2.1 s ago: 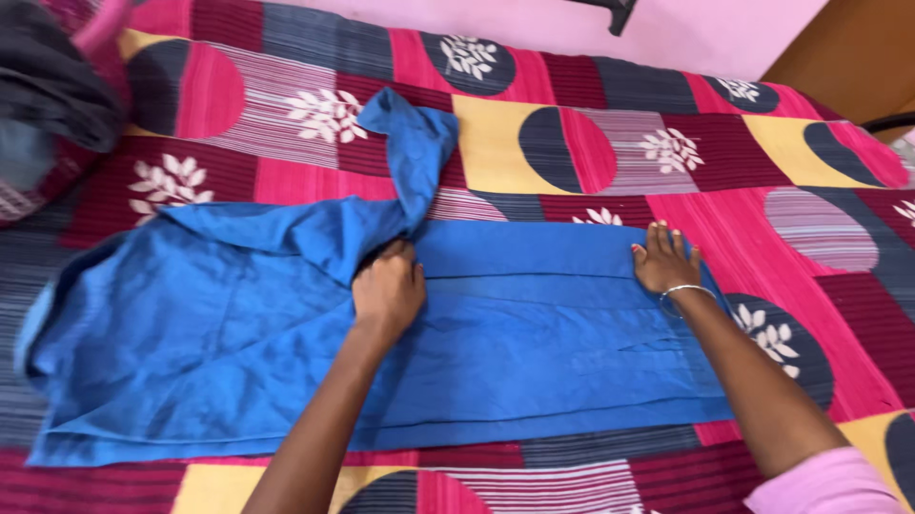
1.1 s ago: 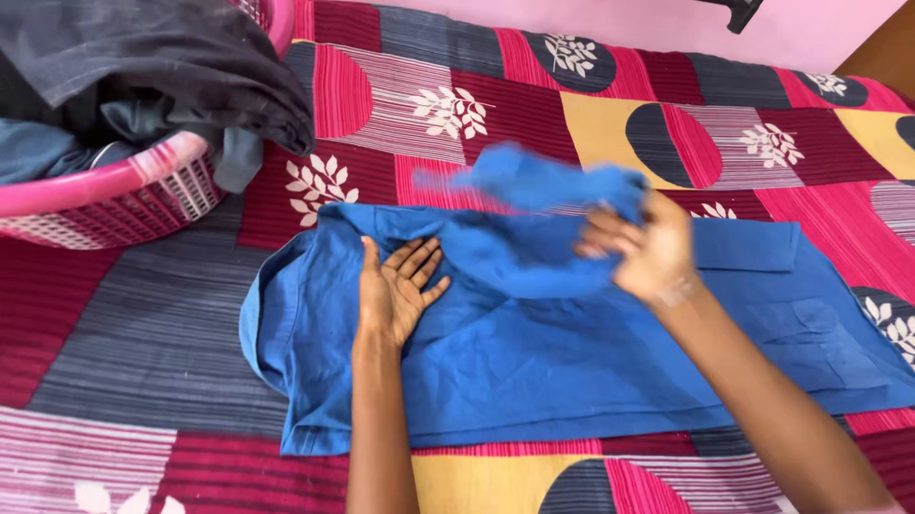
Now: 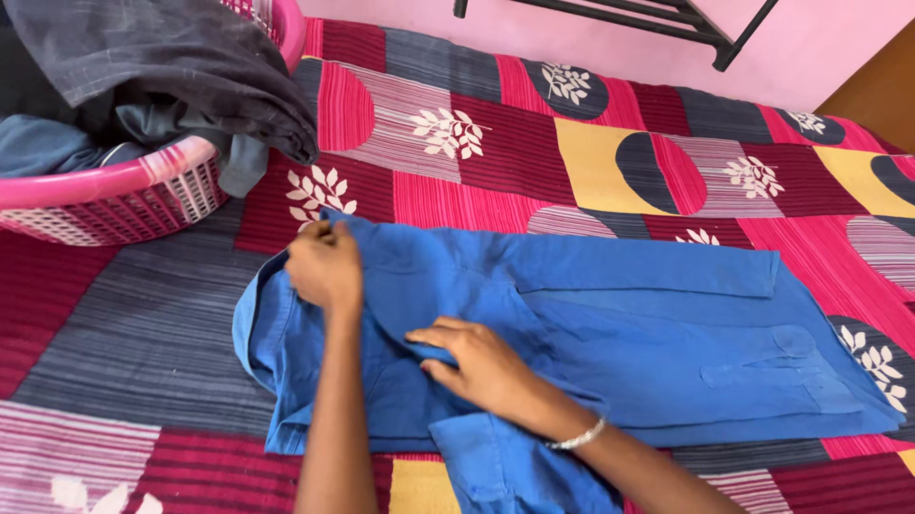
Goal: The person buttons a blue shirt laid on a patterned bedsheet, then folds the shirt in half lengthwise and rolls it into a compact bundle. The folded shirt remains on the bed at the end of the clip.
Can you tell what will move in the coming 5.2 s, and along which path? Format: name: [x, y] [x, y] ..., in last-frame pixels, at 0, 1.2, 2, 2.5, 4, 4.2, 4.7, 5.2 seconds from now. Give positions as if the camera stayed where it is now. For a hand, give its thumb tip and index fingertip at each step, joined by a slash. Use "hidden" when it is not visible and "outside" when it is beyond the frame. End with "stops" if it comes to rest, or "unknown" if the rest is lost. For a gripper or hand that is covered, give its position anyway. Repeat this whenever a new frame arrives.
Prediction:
blue long-sleeved shirt: [550, 336] [548, 341] [546, 342] [550, 348] [571, 393] [558, 378] [568, 375] [544, 327]
left hand: [341, 229]/[326, 227] [412, 244]/[369, 213] [433, 257]/[388, 223] [421, 271]/[391, 229] [426, 396]/[439, 396] [423, 392]/[443, 395] [429, 369]/[440, 355] [434, 333]/[400, 305]
right hand: [425, 369]/[410, 340] [542, 274]/[575, 236] [528, 287]/[564, 243] [530, 284]/[560, 242] outside outside/[718, 508] [808, 460]/[788, 384] [764, 324]/[752, 314]

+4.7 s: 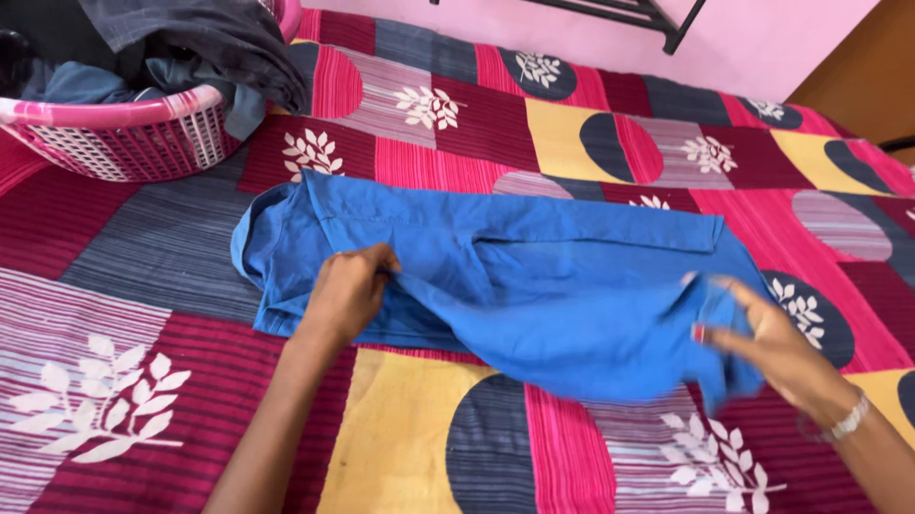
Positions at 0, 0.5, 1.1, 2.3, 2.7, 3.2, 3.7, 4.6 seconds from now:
blue long-sleeved shirt: [500, 278] [496, 261] [492, 275] [491, 279] [491, 261] [486, 271] [492, 270] [496, 272]
left hand: [385, 274]/[394, 263] [395, 256]/[368, 239] [376, 205]/[374, 200] [358, 175]/[335, 179] [399, 195]/[385, 182] [393, 200]/[377, 174] [470, 227]/[454, 191] [392, 199]/[351, 171]
right hand: [697, 336]/[690, 284] [693, 255]/[687, 251] [704, 223]/[711, 236] [687, 216]/[700, 213] [540, 253]/[543, 235] [510, 255]/[479, 234] [496, 264]/[485, 248] [475, 256]/[475, 220]

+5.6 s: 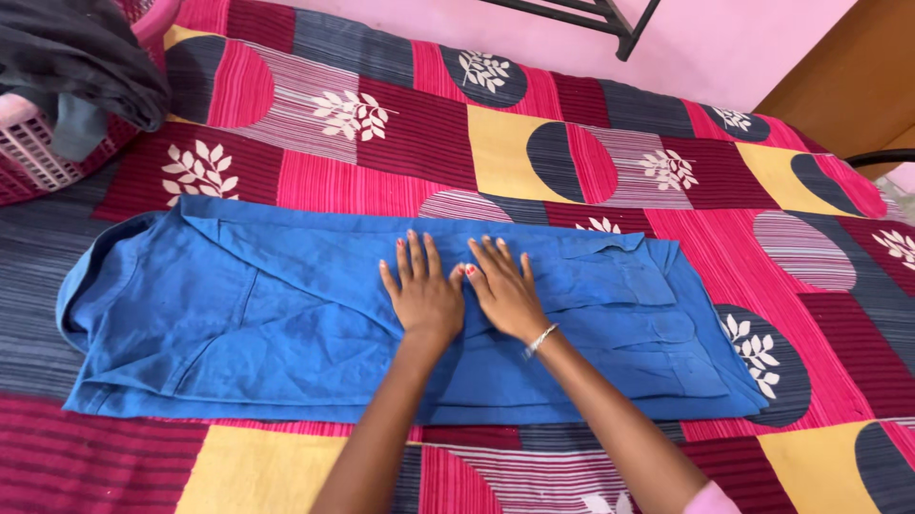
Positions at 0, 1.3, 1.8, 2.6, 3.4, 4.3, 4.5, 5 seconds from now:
blue long-sleeved shirt: [400, 317] [395, 322] [397, 324] [401, 320] [410, 319] [393, 318] [416, 311] [435, 319]
left hand: [455, 268]/[418, 236] [461, 277]/[431, 243] [477, 290]/[446, 248] [447, 349]/[475, 301] [419, 283]/[392, 243] [567, 305]/[542, 262] [631, 294]/[639, 270] [673, 257]/[698, 246]
right hand: [472, 274]/[475, 245] [658, 268]/[677, 259] [611, 273]/[625, 243] [605, 273]/[614, 249] [500, 278]/[515, 245] [680, 347]/[712, 314] [702, 358]/[764, 327] [686, 365]/[731, 348]

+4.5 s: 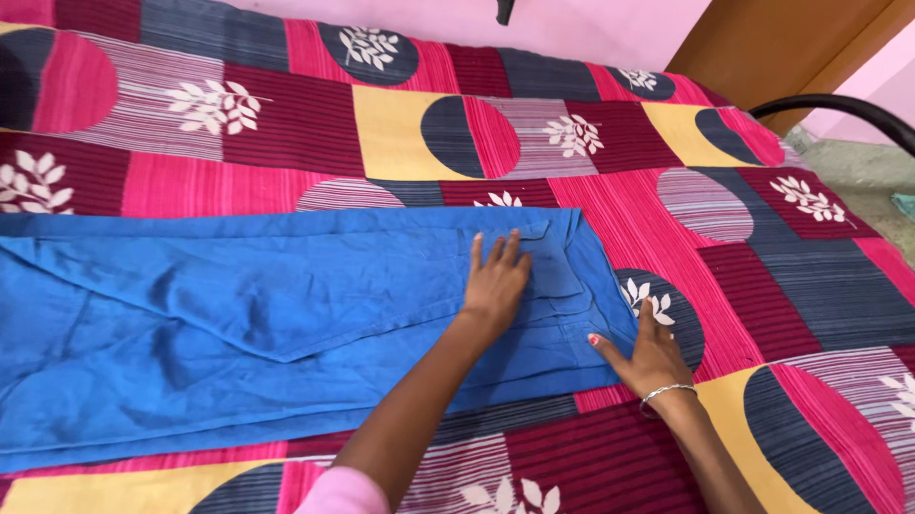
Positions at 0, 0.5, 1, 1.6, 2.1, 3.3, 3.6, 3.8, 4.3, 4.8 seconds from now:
blue long-sleeved shirt: [286, 326] [317, 330] [322, 327] [158, 356] [177, 351] [167, 345] [182, 346] [190, 346] stops
left hand: [516, 279]/[522, 253] [568, 234]/[590, 222] [565, 225]/[561, 225] [364, 202]/[377, 196] [289, 230]/[301, 232] [416, 309]/[399, 268] [454, 293]/[436, 259] [448, 263]/[427, 229] [459, 259]/[445, 226] [453, 213]/[431, 198]
right hand: [586, 336]/[646, 296] [572, 345]/[621, 321] [588, 350]/[596, 349] [401, 368]/[412, 340] [291, 424]/[276, 387] [425, 364]/[448, 313] [417, 366]/[443, 314] stops

